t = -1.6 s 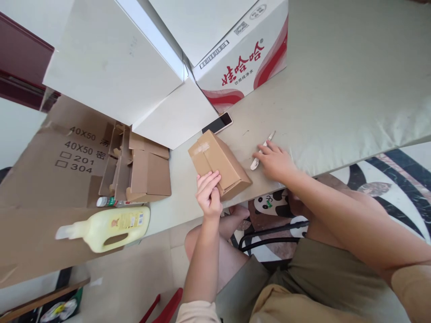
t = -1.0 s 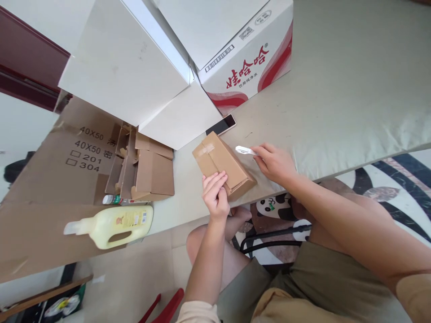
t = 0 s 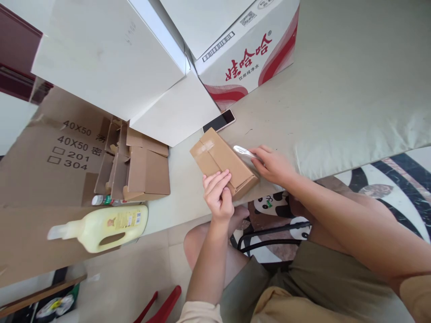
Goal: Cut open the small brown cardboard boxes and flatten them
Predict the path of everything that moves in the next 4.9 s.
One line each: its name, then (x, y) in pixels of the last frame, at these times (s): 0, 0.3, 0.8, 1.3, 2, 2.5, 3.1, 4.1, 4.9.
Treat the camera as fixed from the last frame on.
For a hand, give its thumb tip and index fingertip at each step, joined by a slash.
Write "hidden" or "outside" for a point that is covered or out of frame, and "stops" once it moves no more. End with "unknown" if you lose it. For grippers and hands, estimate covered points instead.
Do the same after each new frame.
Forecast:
small brown cardboard box: (224, 162) (222, 162) (222, 163) (222, 162) (220, 161) (220, 163) (230, 156) stops
white utility knife: (246, 153) (245, 153) (245, 154) (245, 156) (245, 157) (270, 141) (281, 182) (281, 205) (276, 211)
left hand: (224, 186)/(233, 176) (224, 187)/(233, 177) (223, 187)/(232, 178) (224, 187)/(233, 177) (223, 188)/(234, 178) (225, 188)/(235, 178) (240, 186)/(253, 182) (239, 186)/(250, 182) (243, 186)/(245, 189)
right hand: (252, 158)/(247, 155) (251, 159)/(245, 154) (250, 160)/(244, 155) (250, 161)/(244, 157) (249, 162)/(245, 160) (262, 149)/(260, 144) (265, 181)/(264, 180) (257, 195)/(248, 191) (249, 200)/(245, 197)

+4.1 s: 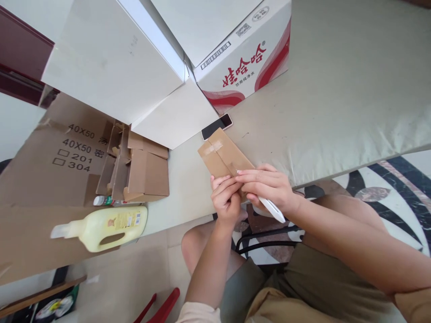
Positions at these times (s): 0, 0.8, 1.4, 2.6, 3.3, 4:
small brown cardboard box: (224, 159) (225, 158) (225, 159) (206, 179) (211, 183) (188, 176)
white utility knife: (269, 206) (265, 212) (268, 200) (250, 181) (254, 177) (255, 174)
left hand: (233, 188)/(244, 184) (236, 188)/(239, 191) (237, 185)/(239, 190) (187, 209)/(191, 197) (174, 215)/(168, 213) (170, 194)/(172, 192)
right hand: (246, 197)/(240, 193) (240, 201)/(237, 198) (244, 185)/(242, 189) (244, 183)/(231, 183) (243, 171)/(240, 172) (247, 166)/(243, 170)

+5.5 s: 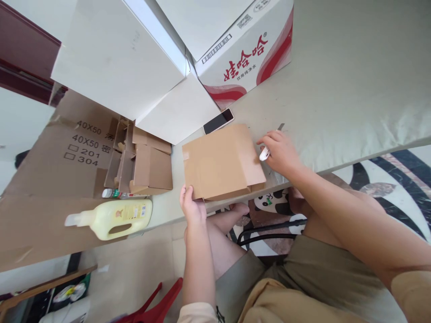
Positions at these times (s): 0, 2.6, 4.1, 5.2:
small brown cardboard box: (222, 162) (231, 199) (274, 38) hidden
white utility knife: (267, 150) (279, 147) stops
small brown cardboard box: (152, 170) (152, 170) (152, 170) (163, 161)
left hand: (193, 186)/(191, 185) (194, 194)/(204, 194) (197, 173)/(201, 176) (184, 184)/(182, 189)
right hand: (263, 147)/(254, 147) (246, 154)/(244, 168) (310, 77)/(305, 83) (139, 181)/(142, 176)

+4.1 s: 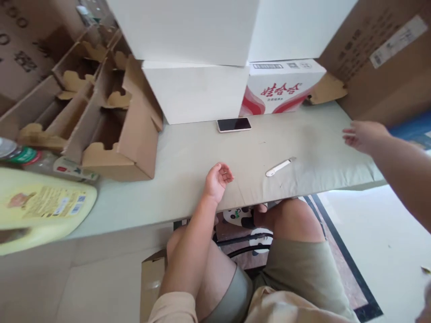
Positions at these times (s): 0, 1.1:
small brown cardboard box: (121, 135) (177, 131)
left hand: (221, 163)/(226, 168) (187, 173)/(185, 178)
right hand: (336, 125)/(331, 127) (158, 143)/(167, 137)

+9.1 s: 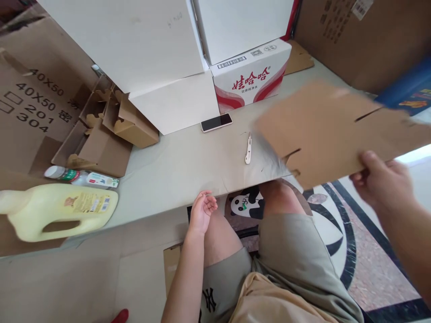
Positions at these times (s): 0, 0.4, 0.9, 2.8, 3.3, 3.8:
small brown cardboard box: (333, 130) (300, 99) (304, 91) (329, 44) stops
left hand: (207, 194)/(209, 194) (195, 198)/(198, 199) (197, 194)/(200, 195) (201, 198)/(202, 199) (153, 157)/(152, 158) (141, 126)/(140, 130)
right hand: (349, 149)/(362, 159) (305, 118)/(306, 119) (280, 119)/(287, 103) (303, 130)/(308, 137) unknown

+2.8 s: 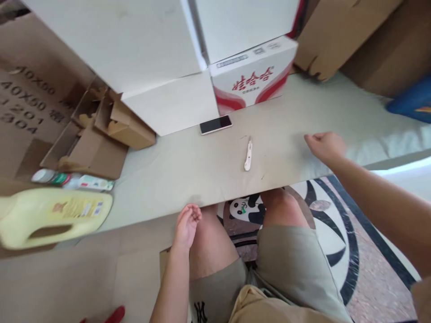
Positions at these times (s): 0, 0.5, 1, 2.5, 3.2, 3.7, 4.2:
white utility knife: (249, 154) (249, 154) (249, 154) (249, 154) (252, 180) (244, 220) (242, 222)
small brown cardboard box: (127, 123) (127, 123) (129, 129) (196, 182) (186, 210) (191, 208) (195, 206)
left hand: (195, 208)/(197, 208) (148, 162)/(147, 163) (137, 128)/(135, 132) (196, 203)/(189, 176) (165, 225)/(179, 212) unknown

